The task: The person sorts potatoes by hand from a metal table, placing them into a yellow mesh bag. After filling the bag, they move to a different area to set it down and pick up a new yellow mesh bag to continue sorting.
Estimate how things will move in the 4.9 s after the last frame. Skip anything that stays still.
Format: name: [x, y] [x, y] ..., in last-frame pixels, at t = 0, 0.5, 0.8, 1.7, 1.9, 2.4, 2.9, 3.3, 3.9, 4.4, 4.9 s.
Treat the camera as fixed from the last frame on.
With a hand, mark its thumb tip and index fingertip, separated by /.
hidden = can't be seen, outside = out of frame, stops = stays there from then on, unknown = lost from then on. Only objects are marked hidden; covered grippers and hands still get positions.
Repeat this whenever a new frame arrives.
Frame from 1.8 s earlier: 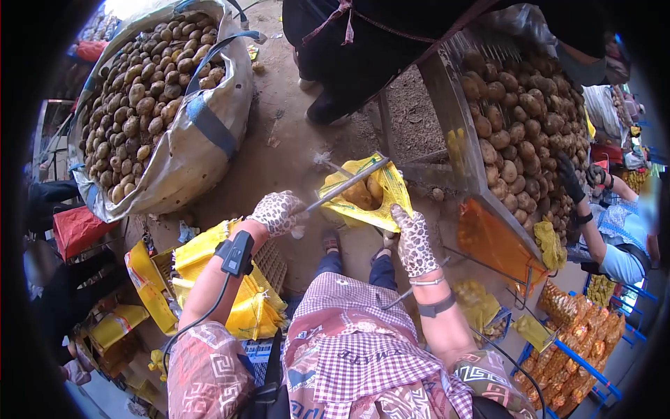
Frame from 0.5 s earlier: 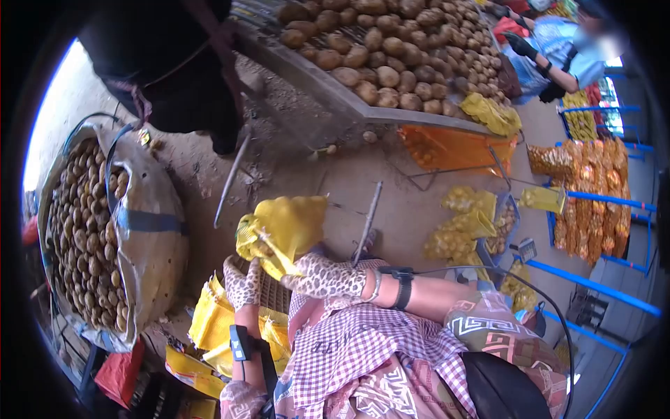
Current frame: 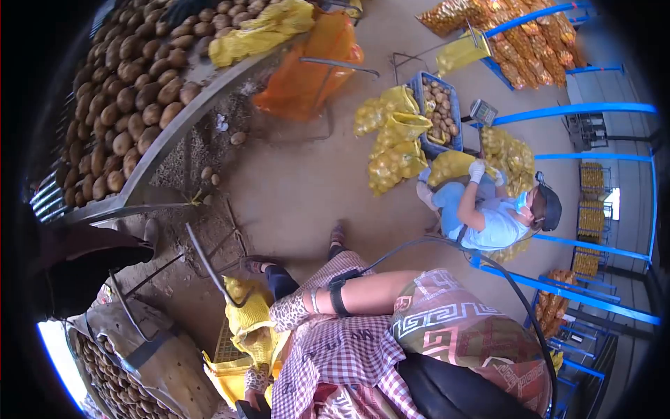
filled yellow mesh bag: [251, 317] [356, 237] [426, 209] [421, 185] [419, 180] [415, 174] [419, 177] [419, 177] [419, 177] hidden hidden
left hand: [261, 358]/[262, 364] [336, 265]/[319, 271] [415, 224]/[406, 216] [415, 172]/[408, 172] [411, 167]/[404, 167] [383, 169]/[375, 168] [345, 197]/[343, 199] [353, 233]/[345, 235] [276, 334]/[273, 333] [223, 289]/[201, 290] [259, 356]/[266, 369]
right hand: [277, 333]/[282, 323] [379, 245]/[382, 255] [444, 226]/[437, 235] [428, 205]/[424, 208] [426, 195]/[422, 198] [422, 190]/[421, 195] [423, 211]/[420, 213] [442, 220]/[442, 224] [366, 211]/[365, 208] [289, 131]/[286, 131] [183, 161]/[185, 165]

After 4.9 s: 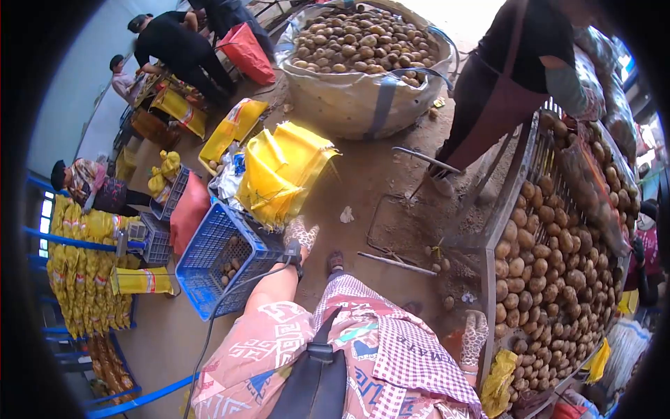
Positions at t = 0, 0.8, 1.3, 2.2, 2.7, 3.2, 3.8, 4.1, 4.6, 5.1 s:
new yellow mesh bag: [283, 171] [267, 163] [257, 140] [392, 199] [403, 214] [408, 203] [432, 180] [432, 180] [425, 182] [426, 197]
left hand: [314, 227]/[300, 216] [241, 187]/[240, 192] [290, 156]/[289, 153] [369, 229]/[368, 215] [377, 190]/[378, 182] [381, 188]/[386, 182] [405, 163]/[405, 160] [408, 160]/[408, 157] [404, 166]/[406, 163] [399, 195]/[395, 198]
right hand: [469, 315]/[466, 313] [378, 251]/[377, 252] [327, 192]/[330, 188] [380, 229]/[381, 213] [418, 236]/[427, 229] [437, 213]/[436, 202] [463, 190]/[469, 185] [461, 190]/[467, 184] [454, 194]/[459, 192] [440, 221]/[447, 223]

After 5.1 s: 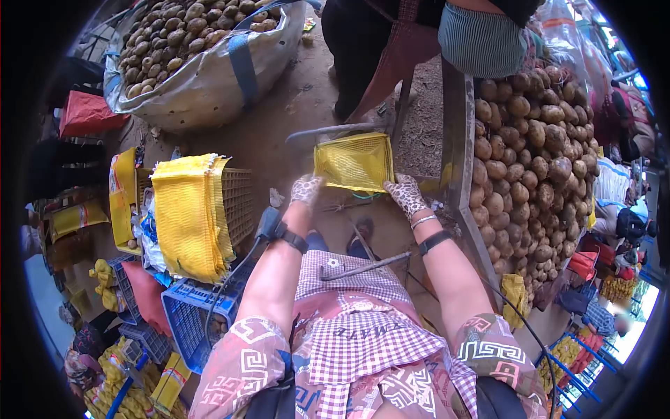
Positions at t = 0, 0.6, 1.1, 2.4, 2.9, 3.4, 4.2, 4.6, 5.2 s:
new yellow mesh bag: [354, 162] [361, 171] [368, 191] [364, 194] [370, 206] [366, 210] [383, 193] stops
large oval potato: hidden hidden hidden hidden hidden hidden [549, 200] [549, 200] [526, 240]
left hand: [321, 176]/[318, 178] [323, 192]/[334, 171] [326, 224]/[333, 216] [331, 233]/[335, 223] [337, 240]/[332, 232] [328, 237]/[333, 235] [518, 233]/[520, 211] [526, 230]/[533, 207] [539, 225]/[539, 234]
right hand: [384, 182]/[391, 176] [393, 189]/[396, 181] [411, 203]/[417, 189] [396, 202]/[401, 198] [401, 217]/[395, 217] [389, 218]/[390, 215] [506, 281]/[504, 269] [537, 256]/[553, 245] [560, 250]/[550, 236]

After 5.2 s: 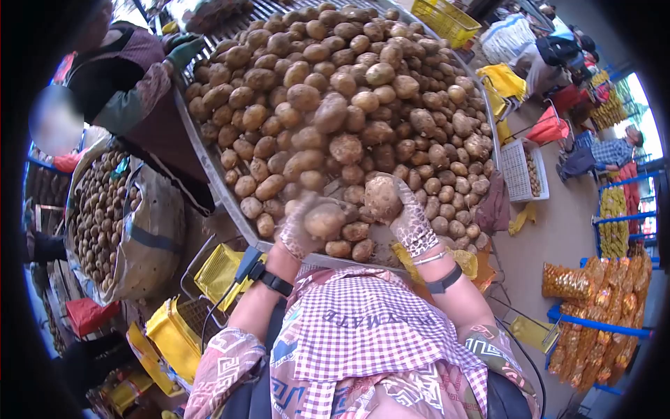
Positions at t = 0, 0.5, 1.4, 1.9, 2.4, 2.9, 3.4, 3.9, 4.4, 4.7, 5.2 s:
crumpled yellow mesh bundle: [434, 262] [434, 262] [434, 262] [434, 262] [434, 262] [434, 262] [434, 262] [434, 262] [434, 262] [436, 257] [410, 209]
large oval potato: [325, 220] [268, 288] [223, 281] hidden hidden hidden hidden hidden hidden hidden hidden
large round potato: [382, 196] [252, 257] [219, 265] hidden hidden hidden hidden hidden hidden hidden hidden
small brown potato: hidden hidden [309, 179] [343, 155] [288, 221] hidden hidden hidden hidden hidden hidden
light muddy potato: hidden hidden hidden [304, 149] [304, 149] [315, 164] [317, 230] [285, 251] [221, 284] [226, 282] hidden
rough brown potato: hidden hidden hidden hidden hidden hidden [341, 157] [294, 213] [220, 255] [228, 264] hidden
left hand: [315, 199]/[337, 200] [242, 268]/[269, 251] [215, 270]/[215, 265] [211, 262]/[210, 255] [277, 203]/[293, 199] [275, 188]/[272, 173] [314, 198]/[333, 200] [267, 204]/[303, 209] [199, 251]/[227, 254] [217, 258]/[230, 264] [222, 281]/[222, 271]
right hand: [400, 180]/[375, 179] [268, 271]/[252, 241] [322, 166]/[295, 155] [342, 146]/[334, 146] [308, 174]/[299, 152] [317, 177]/[316, 147] [342, 169]/[350, 138] [293, 230]/[299, 195] [400, 250]/[427, 224] [432, 258]/[450, 236] [425, 227]/[429, 206]

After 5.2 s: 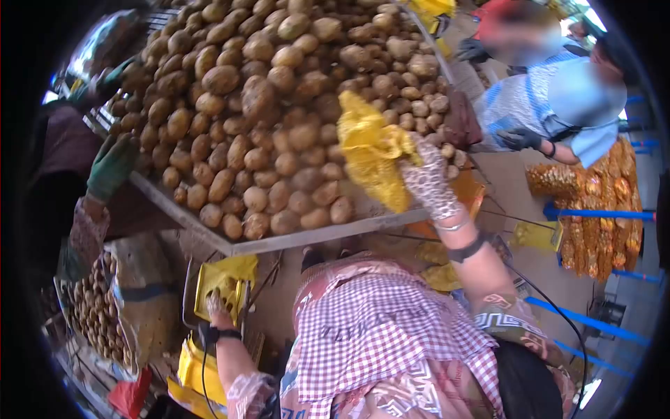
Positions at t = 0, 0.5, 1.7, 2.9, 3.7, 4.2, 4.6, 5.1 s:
crumpled yellow mesh bundle: [375, 150] [304, 185] [339, 200] hidden hidden hidden hidden hidden
bunch of small potatoes: hidden [447, 156] [423, 144] [424, 152] [394, 159] [359, 165] [383, 170] [392, 146]
left hand: [220, 301]/[216, 290] [270, 203]/[270, 187] [333, 214]/[336, 194] unknown
right hand: [399, 164]/[395, 139] [309, 237]/[294, 206] [414, 157]/[419, 152] [407, 165]/[410, 145] [378, 158]/[373, 132] [315, 217]/[294, 194] [355, 181]/[350, 172] [254, 250]/[232, 240]

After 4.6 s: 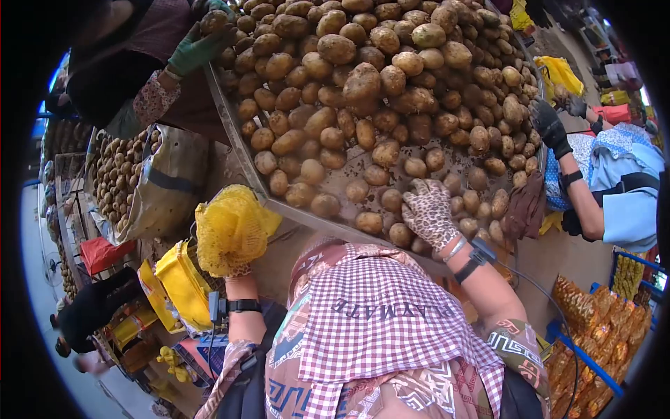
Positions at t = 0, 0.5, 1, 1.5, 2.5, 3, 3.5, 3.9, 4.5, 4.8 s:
crumpled yellow mesh bundle: hidden hidden [267, 244] [290, 235] [334, 220] [353, 224] [381, 231] [402, 238] [446, 238] [422, 221]
maroon cloth: [524, 207] [524, 207] [524, 207] [524, 207] [524, 207] [524, 207] [524, 207] [529, 203] [530, 223] [540, 211]
bunch of small potatoes: [434, 215] [455, 200] [404, 222] [399, 218] [399, 218] [399, 218] [499, 232] [477, 227] [503, 246] [480, 242]
right hand: [407, 207]/[407, 196] [286, 213]/[272, 194] [385, 199]/[393, 191] [333, 159]/[332, 144] [364, 157]/[367, 132] [404, 180]/[407, 163] [449, 229]/[462, 212] [532, 215]/[541, 212] [529, 238]/[533, 230] [481, 175]/[499, 164]

